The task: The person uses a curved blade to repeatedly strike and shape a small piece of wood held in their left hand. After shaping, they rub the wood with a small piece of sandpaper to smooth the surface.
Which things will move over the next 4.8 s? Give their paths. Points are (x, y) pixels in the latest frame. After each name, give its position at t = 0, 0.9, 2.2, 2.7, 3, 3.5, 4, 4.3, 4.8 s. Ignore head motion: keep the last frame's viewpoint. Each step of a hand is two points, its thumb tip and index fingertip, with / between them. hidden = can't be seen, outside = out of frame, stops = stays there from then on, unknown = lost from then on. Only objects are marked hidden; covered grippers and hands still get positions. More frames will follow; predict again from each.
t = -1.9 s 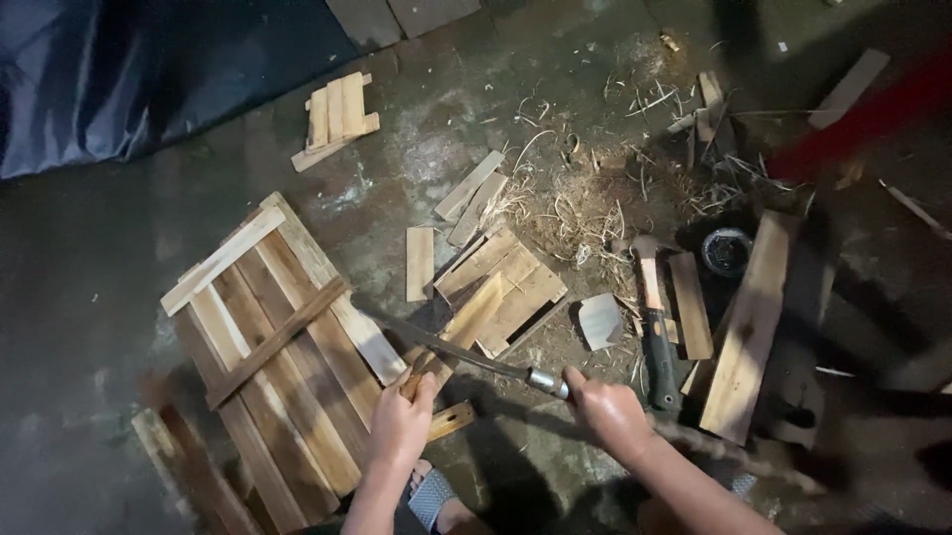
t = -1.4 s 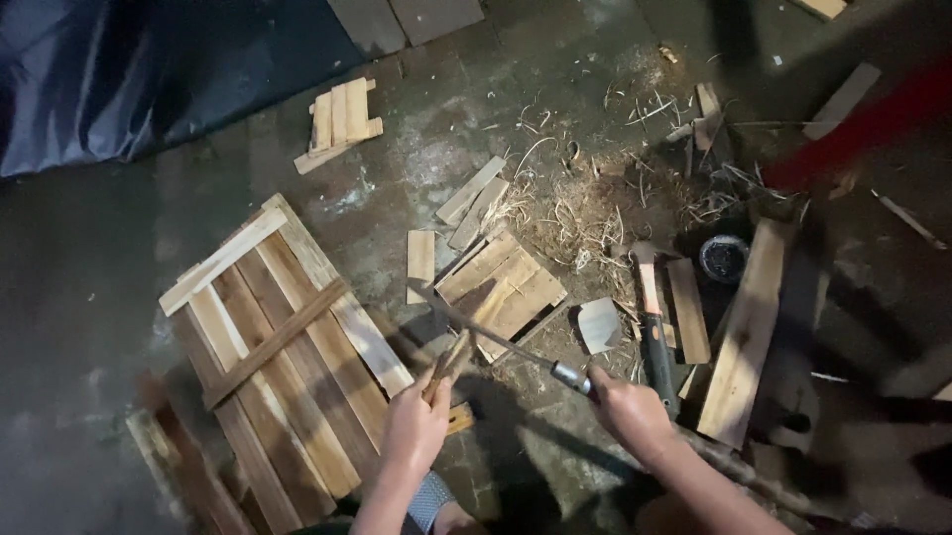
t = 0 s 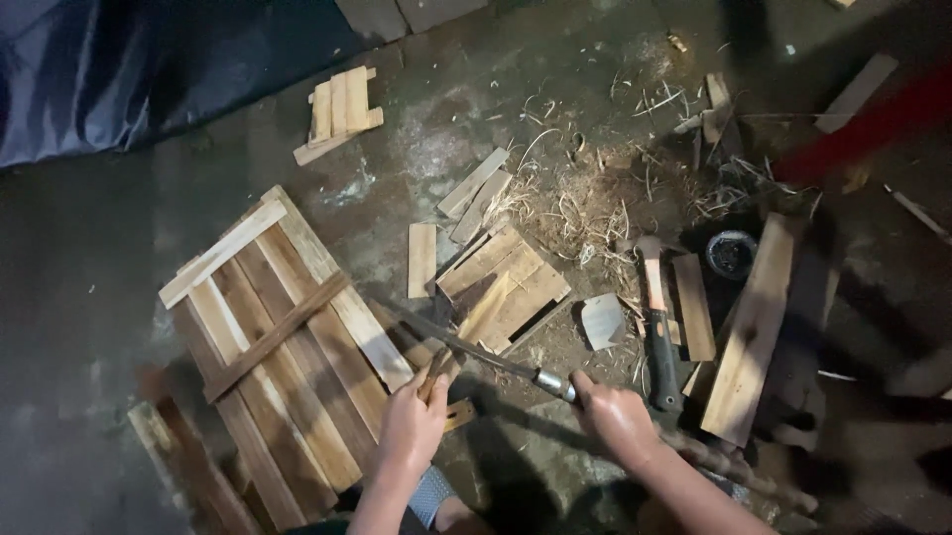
long-handled curved blade: (552, 383) (557, 388) (563, 380) (578, 373) (585, 363) (548, 412) (557, 410) (561, 394) (580, 371)
yellowish wooden plank: (469, 336) (471, 335) (477, 345) (487, 348) (480, 336) (460, 348) stops
left hand: (441, 379)/(442, 372) (447, 381)/(450, 369) (454, 392)/(451, 359) (467, 409)/(470, 371) (443, 407)/(453, 360) (398, 426)/(432, 385) (402, 427)/(436, 379) (401, 437)/(436, 381) (408, 427)/(435, 380)
right hand: (577, 398)/(578, 395) (581, 401)/(581, 398) (586, 397)/(587, 390) (607, 380)/(602, 380) (602, 385)/(612, 380) (581, 433)/(569, 412) (581, 425)/(576, 413) (588, 410)/(591, 404) (605, 383)/(605, 383)

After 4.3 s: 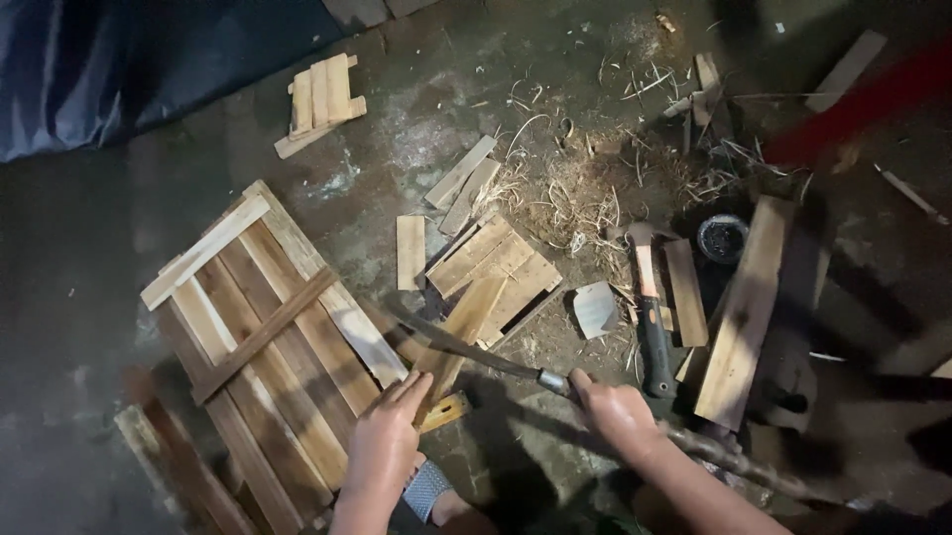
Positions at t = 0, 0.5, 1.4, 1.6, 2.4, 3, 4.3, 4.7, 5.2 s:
long-handled curved blade: (552, 382) (571, 358) (563, 355) (548, 354) (552, 345) (534, 335) (530, 332) (503, 338) (533, 338)
yellowish wooden plank: (454, 339) (452, 337) (446, 337) (445, 333) (411, 307) (404, 296) (408, 293) stops
left hand: (391, 433)/(425, 374) (398, 422)/(424, 374) (414, 406)/(421, 366) (415, 401)/(416, 362) (369, 344)/(379, 331) (353, 306)/(356, 285) (359, 308)/(365, 296) (358, 308)/(361, 294) (366, 312)/(369, 294)
right hand: (579, 397)/(582, 391) (596, 370)/(596, 369) (585, 366)/(589, 364) (570, 368)/(573, 367) (559, 364)/(565, 357) (539, 354)/(552, 360) (531, 344)/(546, 347) (504, 351)/(520, 355) (536, 354)/(549, 360)

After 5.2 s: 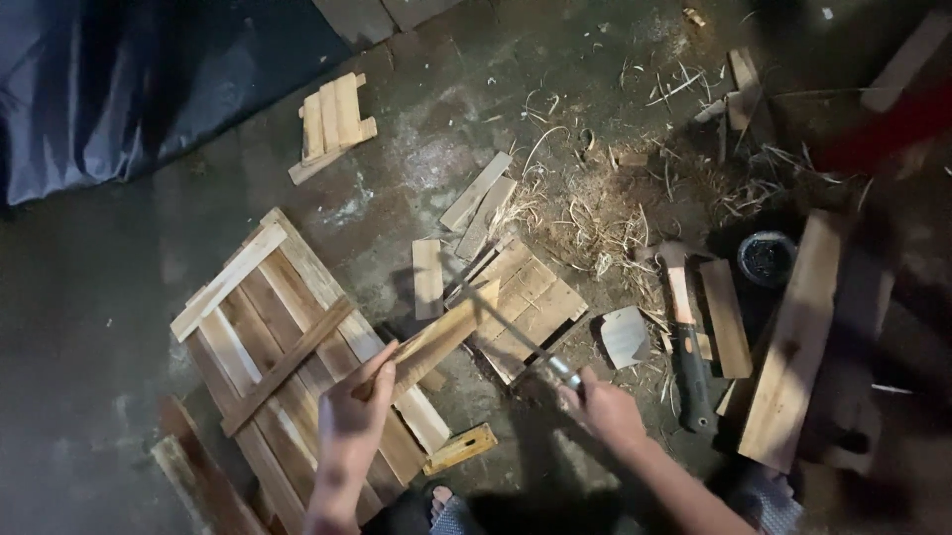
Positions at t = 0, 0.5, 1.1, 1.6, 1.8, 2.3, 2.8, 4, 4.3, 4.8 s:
long-handled curved blade: (562, 370) (541, 376) (546, 372) (564, 364) (546, 372) (548, 370) (556, 360) (562, 375) (548, 391) (550, 388)
yellowish wooden plank: (431, 342) (432, 342) (436, 345) (438, 346) (437, 342) (432, 342) (429, 340) (450, 351) stops
left hand: (384, 368)/(388, 344) (385, 370)/(390, 347) (395, 372)/(397, 344) (398, 374)/(403, 351) (395, 371)/(401, 345) (386, 369)/(392, 348) (383, 366)/(386, 348) (420, 398)/(426, 363) (419, 394)/(425, 359) (418, 392)/(419, 355)
right hand: (566, 388)/(581, 393) (543, 391)/(560, 394) (550, 383)/(564, 386) (564, 383)/(578, 388) (550, 389)/(566, 389) (548, 387)/(563, 373) (556, 377)/(571, 382) (563, 393)/(580, 383) (549, 409)/(569, 410) (550, 406)/(568, 407)

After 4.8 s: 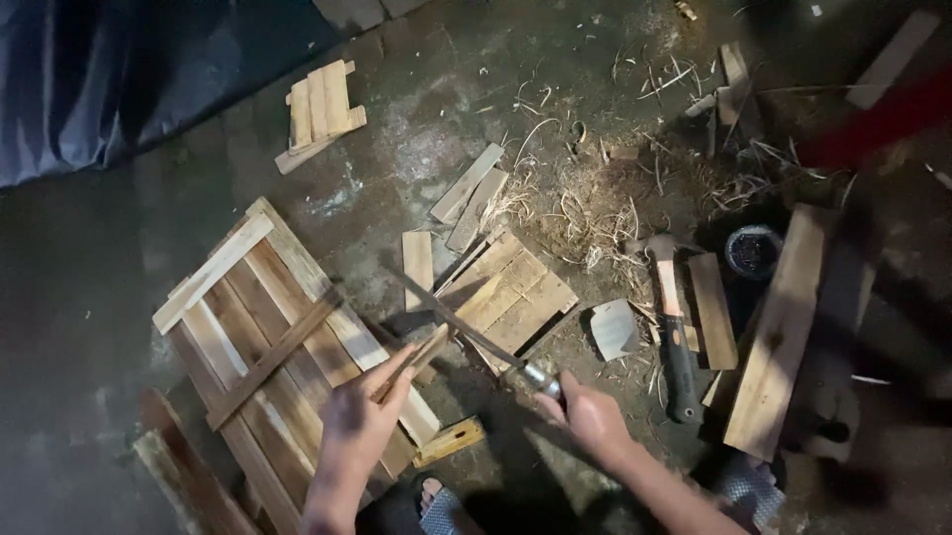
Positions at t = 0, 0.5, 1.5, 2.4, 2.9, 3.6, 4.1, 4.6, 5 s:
long-handled curved blade: (540, 379) (542, 374) (543, 367) (546, 369) (560, 361) (541, 370) (545, 371) (542, 370) (535, 373)
right hand: (539, 396)/(558, 398) (543, 391)/(559, 389) (545, 384)/(560, 377) (548, 383)/(564, 389) (560, 377)/(575, 386) (543, 389)/(562, 391) (547, 389)/(565, 387) (541, 386)/(559, 383) (534, 392)/(554, 390)

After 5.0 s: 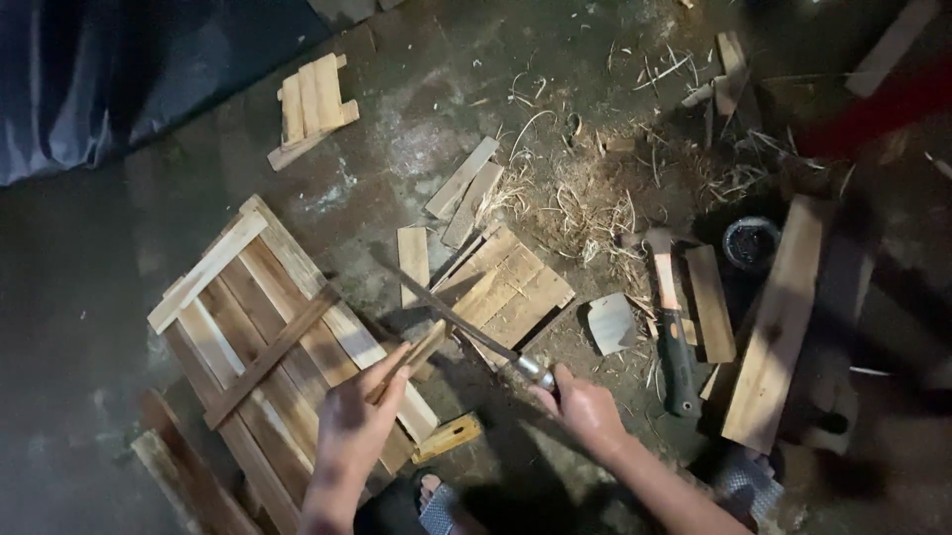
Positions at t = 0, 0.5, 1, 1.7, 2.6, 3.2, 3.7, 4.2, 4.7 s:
long-handled curved blade: (534, 370) (534, 373) (544, 376) (582, 356) (563, 374) (574, 360) (589, 352) (585, 350) (569, 354)
yellowish wooden plank: (434, 336) (437, 335) (444, 338) (449, 345) (451, 355) stops
left hand: (402, 379)/(401, 349) (405, 377)/(408, 349) (416, 383)/(420, 350) (428, 397)/(432, 361) (427, 410)/(433, 372) stops
right hand: (533, 389)/(553, 387) (535, 390)/(553, 384) (544, 389)/(563, 393) (595, 378)/(604, 376) (584, 384)/(591, 383) (580, 378)/(598, 373) (602, 374)/(608, 373) (595, 371)/(608, 373) (574, 373)/(592, 376)

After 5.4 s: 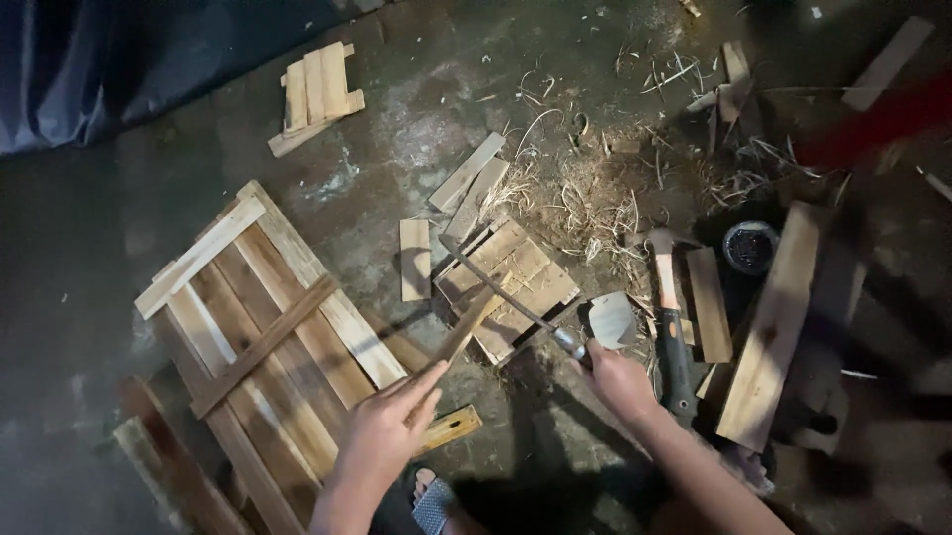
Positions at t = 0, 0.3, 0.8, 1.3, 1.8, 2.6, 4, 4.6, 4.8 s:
long-handled curved blade: (568, 343) (577, 336) (575, 339) (573, 334) (599, 335) hidden (605, 376) (599, 342) (600, 345)
yellowish wooden plank: (460, 337) (458, 338) (447, 331) (429, 334) (384, 310) (530, 345) (458, 336) (453, 313) (440, 313)
left hand: (436, 399)/(446, 361) (441, 398)/(451, 363) (429, 382)/(428, 344) (400, 370)/(399, 338) (317, 376)/(319, 362) (400, 428)/(406, 368) (436, 367)/(413, 324) (406, 332)/(387, 308) (404, 335)/(394, 308)
right hand: (574, 362)/(590, 365) (585, 352)/(598, 355) (582, 356)/(595, 359) (577, 355)/(593, 359) (605, 361)/(623, 352) (603, 307)/(600, 299) (486, 367)/(498, 318) (613, 373)/(627, 350) (607, 365)/(617, 348)

